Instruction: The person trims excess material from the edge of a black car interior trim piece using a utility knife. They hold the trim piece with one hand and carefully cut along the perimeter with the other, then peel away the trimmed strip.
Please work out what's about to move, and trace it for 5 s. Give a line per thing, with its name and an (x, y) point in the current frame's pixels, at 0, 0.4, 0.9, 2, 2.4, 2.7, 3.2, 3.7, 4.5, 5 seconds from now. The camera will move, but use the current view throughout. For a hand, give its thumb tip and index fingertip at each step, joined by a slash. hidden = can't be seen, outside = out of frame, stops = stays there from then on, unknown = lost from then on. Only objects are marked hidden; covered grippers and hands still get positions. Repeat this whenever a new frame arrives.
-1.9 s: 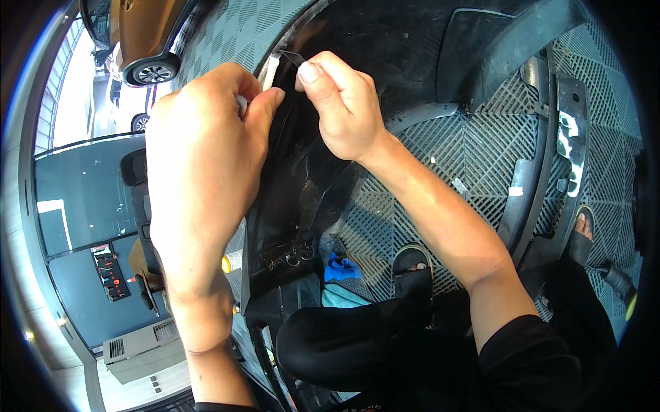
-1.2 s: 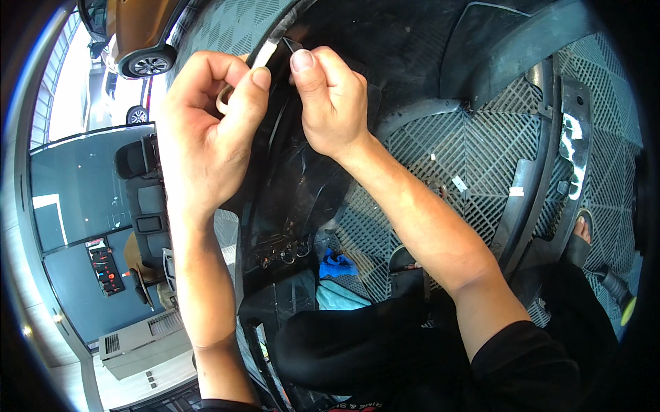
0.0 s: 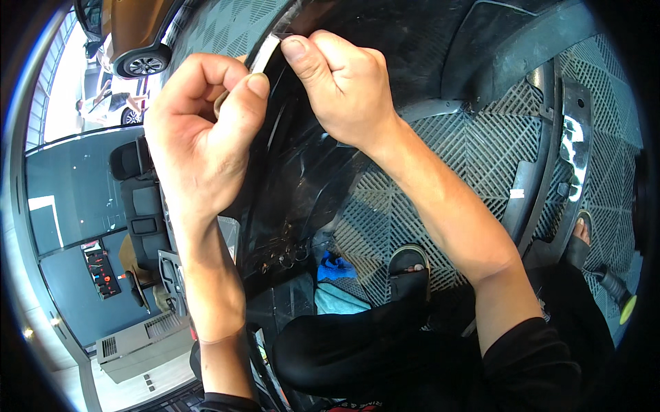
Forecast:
utility knife with dark blade: (284, 38) (286, 33) (283, 36) (287, 36) (286, 39) (284, 41) (279, 56) (284, 59) (279, 70) (273, 74)
white adhesive strip: (263, 57) (265, 51) (260, 56) (262, 62) (261, 69) (256, 76) (246, 97) (244, 106) (238, 119) (242, 109)
left hand: (263, 73)/(249, 86) (263, 67)/(248, 81) (259, 74)/(246, 89) (259, 87)/(245, 98) (249, 105)/(236, 113) (239, 121)/(225, 124) (226, 150)/(215, 146) (214, 166)/(211, 155) (210, 180)/(207, 162) (237, 149)/(208, 153)
right hand: (282, 50)/(310, 75) (284, 44)/(310, 74) (288, 47)/(308, 80) (285, 48)/(308, 71) (287, 54)/(308, 77) (284, 57)/(307, 77) (281, 66)/(307, 87) (277, 75)/(302, 93) (272, 86)/(293, 100) (269, 89)/(291, 104)

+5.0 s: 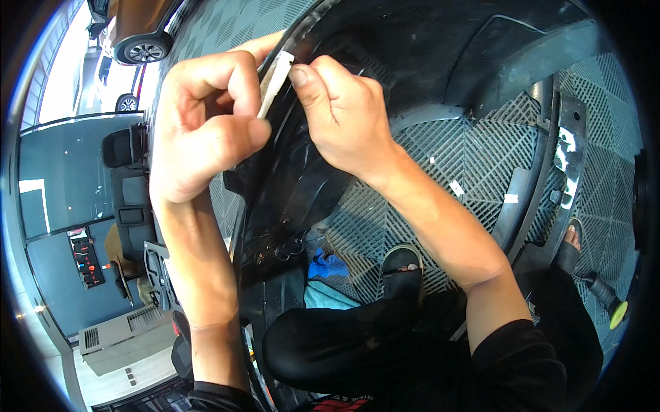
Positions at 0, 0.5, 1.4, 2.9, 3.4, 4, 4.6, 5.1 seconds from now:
white adhesive strip: (272, 89) (282, 74) (270, 85) (262, 111) (263, 108) stops
left hand: (263, 128)/(229, 131) (282, 89)/(235, 112) (278, 111)/(263, 131) (264, 158)/(247, 173) (261, 158)/(245, 171) (247, 157)/(231, 171) stops
right hand: (292, 77)/(309, 95) (296, 79)/(313, 94) (298, 68)/(307, 85) (291, 71)/(314, 94) (293, 70)/(314, 93) (306, 72)/(312, 101) (294, 67)/(308, 86) (290, 72)/(309, 94)

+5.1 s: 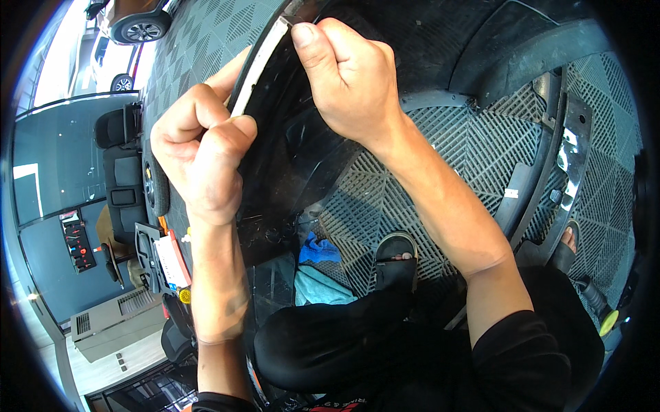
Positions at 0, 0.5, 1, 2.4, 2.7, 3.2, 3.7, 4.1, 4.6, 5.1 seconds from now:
utility knife with dark blade: (294, 22) (298, 34) (302, 26) (295, 24) (294, 26) (291, 34) (333, 19) (301, 41) (326, 49) (316, 51)
white adhesive strip: (256, 69) (252, 73) (253, 72) (257, 69) (256, 70) (255, 73) (248, 73) (251, 72) (271, 47) (260, 50)
left hand: (243, 122)/(223, 144) (241, 125)/(221, 143) (243, 124)/(221, 143) (245, 121)/(223, 142) (243, 128)/(222, 143) (238, 130)/(219, 142) (227, 131)/(214, 142) (227, 131)/(214, 143) (258, 70)/(210, 116) (264, 70)/(218, 88)
right hand: (293, 37)/(312, 64) (297, 49)/(309, 73) (304, 37)/(309, 60) (295, 38)/(314, 67) (297, 35)/(320, 69) (290, 46)/(307, 77) (335, 36)/(329, 57) (304, 49)/(294, 78) (330, 62)/(308, 82) (325, 65)/(315, 76)

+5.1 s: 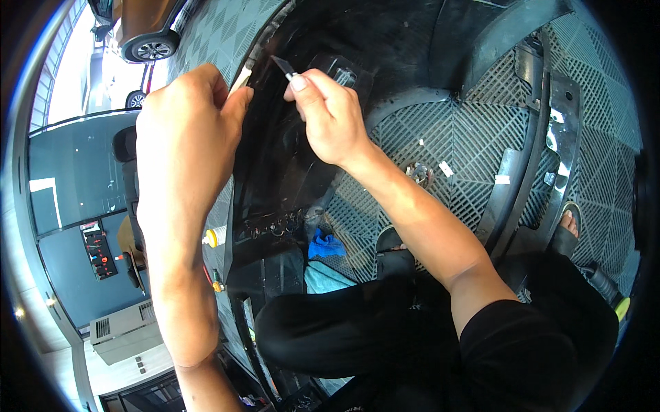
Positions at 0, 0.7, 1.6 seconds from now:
utility knife with dark blade: (288, 72) (272, 65) (273, 62)
left hand: (245, 94)/(216, 109) (259, 87)/(247, 114) (257, 92)/(246, 119)
right hand: (293, 82)/(291, 90) (275, 74)/(278, 74) (276, 72)/(277, 79)

